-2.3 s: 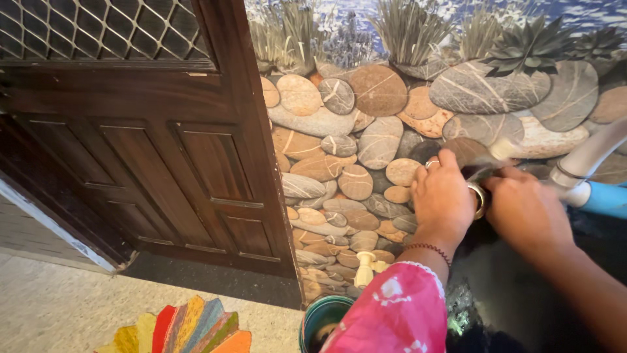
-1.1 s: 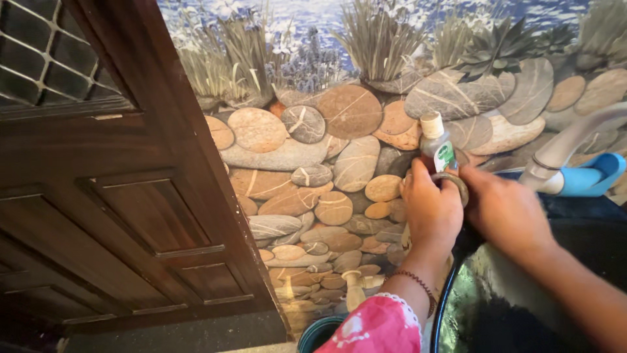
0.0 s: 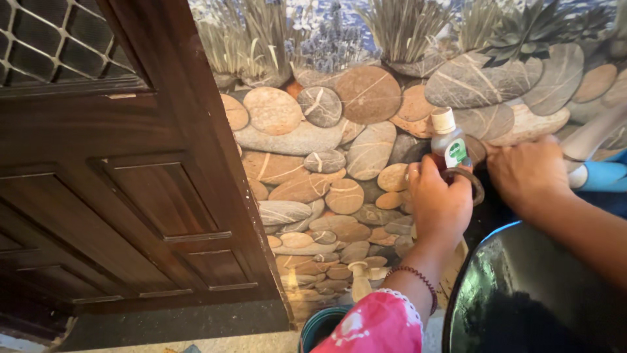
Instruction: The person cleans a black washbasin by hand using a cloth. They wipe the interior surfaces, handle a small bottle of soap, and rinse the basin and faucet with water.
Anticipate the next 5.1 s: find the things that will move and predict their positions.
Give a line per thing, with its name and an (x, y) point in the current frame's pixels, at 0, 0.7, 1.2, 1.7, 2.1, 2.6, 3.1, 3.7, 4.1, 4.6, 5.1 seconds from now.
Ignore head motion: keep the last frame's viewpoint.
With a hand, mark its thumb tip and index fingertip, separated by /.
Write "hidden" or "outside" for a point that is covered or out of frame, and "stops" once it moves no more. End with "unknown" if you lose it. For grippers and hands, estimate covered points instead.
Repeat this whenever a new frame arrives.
small soap bottle with white cap: (450, 149) (457, 149) (460, 150) (459, 149) (456, 149) (459, 155) (451, 154) (457, 151) (464, 152) (471, 154) (458, 153)
metal ring: (462, 187) (470, 187) (471, 188) (475, 186) (477, 185) (485, 193) (473, 192) (481, 192) (483, 191) (489, 195) (477, 194)
left hand: (466, 166)/(447, 165) (470, 165)/(452, 162) (470, 170)/(458, 164) (482, 165)/(462, 158) (477, 167)/(457, 159) (486, 170)/(467, 167) (478, 170)/(459, 163) (485, 167)/(459, 157) (490, 169)/(467, 157) (494, 171)/(475, 167) (484, 173)/(466, 169)
right hand: (502, 167)/(509, 179) (507, 180)/(518, 178) (497, 183)/(504, 181) (485, 185)/(478, 173) (481, 204)/(483, 191) (488, 189)/(482, 183) (483, 208)/(479, 188) (476, 203)/(464, 173) (487, 192)/(481, 186) (494, 204)/(488, 183) (498, 213)/(492, 192)

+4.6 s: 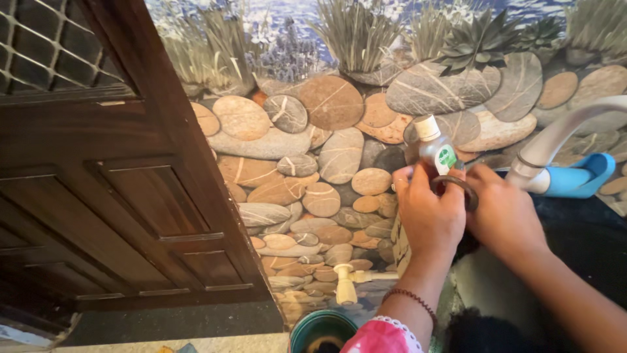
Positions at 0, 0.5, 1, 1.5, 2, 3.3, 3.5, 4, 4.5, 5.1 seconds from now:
small soap bottle with white cap: (437, 154) (425, 153) (430, 154) (412, 156) (414, 155) (426, 156) (425, 154) (420, 153) (424, 156) (430, 155)
metal ring: (455, 194) (443, 193) (448, 193) (435, 192) (436, 191) (443, 197) (442, 196) (438, 193) (443, 199) (445, 200)
left hand: (458, 170)/(442, 167) (448, 173)/(434, 169) (448, 170)/(427, 166) (434, 172)/(425, 168) (435, 167)/(419, 166) (449, 171)/(431, 173) (446, 169)/(428, 172) (444, 172)/(427, 170) (443, 169)/(425, 171) (445, 168)/(419, 165)
right hand: (465, 204)/(460, 183) (470, 213)/(465, 192) (451, 190)/(441, 178) (472, 181)/(475, 186) (460, 199)/(453, 190) (488, 241)/(469, 215) (461, 199)/(456, 185) (452, 193)/(446, 181) (462, 196)/(453, 182) (454, 207)/(439, 183)

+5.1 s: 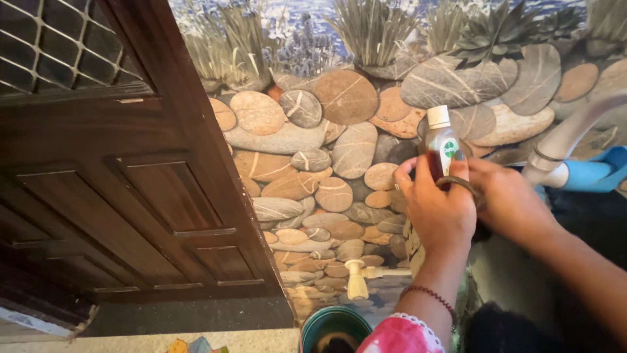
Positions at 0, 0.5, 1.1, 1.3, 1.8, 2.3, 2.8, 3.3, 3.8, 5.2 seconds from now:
small soap bottle with white cap: (444, 147) (444, 146) (446, 150) (452, 147) (488, 162) (474, 159) (473, 156) (477, 153) (481, 155) (478, 166)
metal ring: (459, 193) (460, 193) (456, 193) (462, 191) (480, 197) (475, 191) (481, 193) (486, 195) (492, 200) hidden
small grey cleaning cloth: hidden hidden (498, 240) (557, 208) (541, 207) (554, 210) (552, 200) (555, 200) (558, 201) (543, 201)
left hand: (459, 160)/(433, 158) (460, 161)/(437, 163) (462, 165)/(442, 167) (467, 162)/(448, 164) (485, 178)/(469, 168) (477, 175)/(459, 155) (471, 181)/(453, 152) (479, 182)/(453, 159) (485, 191)/(457, 159) (523, 231)/(513, 201)
right hand: (467, 200)/(452, 176) (480, 199)/(472, 180) (531, 259)/(510, 220) (575, 209)/(561, 197) (557, 227)/(556, 192) (572, 235)/(564, 193) (559, 202)/(551, 188) (570, 193)/(555, 161) (580, 215)/(567, 192) (553, 209)/(555, 192)

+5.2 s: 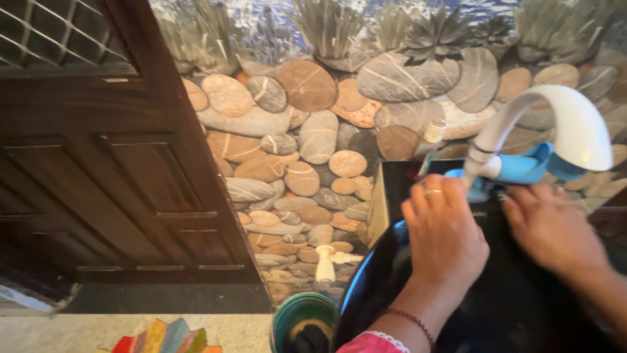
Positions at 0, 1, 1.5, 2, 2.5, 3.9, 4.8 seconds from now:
small grey cleaning cloth: (499, 194) (607, 111) (588, 152) (593, 125) (509, 122) hidden hidden
left hand: (464, 213)/(455, 186) (552, 138)/(558, 141) (551, 143)/(549, 135) (562, 151)/(556, 143) (582, 155)/(534, 158) (541, 154)/(489, 130) (507, 194)/(476, 162)
right hand: (506, 201)/(510, 187) (539, 99)/(550, 74) (518, 132)/(528, 107) (528, 112)/(544, 81) (493, 106)/(508, 72) (521, 211)/(510, 178) (517, 234)/(497, 201)

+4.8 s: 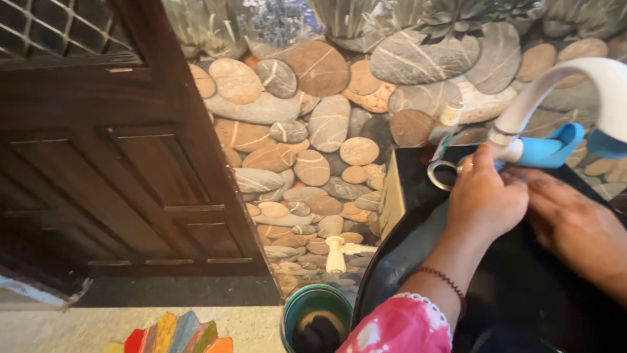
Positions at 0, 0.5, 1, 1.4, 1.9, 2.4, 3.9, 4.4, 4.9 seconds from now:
small grey cleaning cloth: hidden (525, 182) (543, 188) (558, 193) (578, 220) (559, 219) (589, 225) (556, 213) (526, 233)
left hand: (522, 176)/(487, 144) (527, 188)/(485, 145) (528, 188)/(488, 147) (536, 246)/(546, 201) (521, 243)/(530, 199) (514, 234)/(521, 200) (519, 228)/(529, 195) (509, 228)/(520, 193) (500, 242)/(511, 199)
right hand: (530, 217)/(510, 184) (552, 213)/(538, 177) (511, 261)/(498, 238) (565, 238)/(555, 201) (592, 241)/(589, 209) (566, 249)/(560, 218) (611, 264)/(601, 239) (570, 243)/(569, 218) (504, 250)/(508, 234)

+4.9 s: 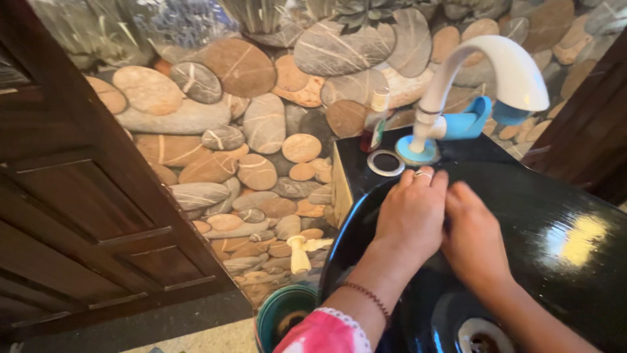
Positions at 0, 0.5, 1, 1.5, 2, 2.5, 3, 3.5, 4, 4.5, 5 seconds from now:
small grey cleaning cloth: (458, 200) (436, 224) (412, 250) hidden hidden hidden (498, 242) (598, 292) outside hidden hidden
left hand: (439, 212)/(440, 172) (414, 216)/(413, 208) (396, 219)/(393, 213) (382, 220)/(384, 222) (414, 240)/(416, 241) (502, 254)/(498, 259) (513, 300)/(499, 280) (619, 281)/(606, 273) outside outside outside
right hand: (443, 219)/(444, 204) (421, 239)/(416, 221) (399, 247)/(396, 232) (383, 247)/(384, 234) (411, 277)/(412, 261) (512, 293)/(516, 271) (542, 282)/(518, 272) outside/(596, 252) outside outside outside

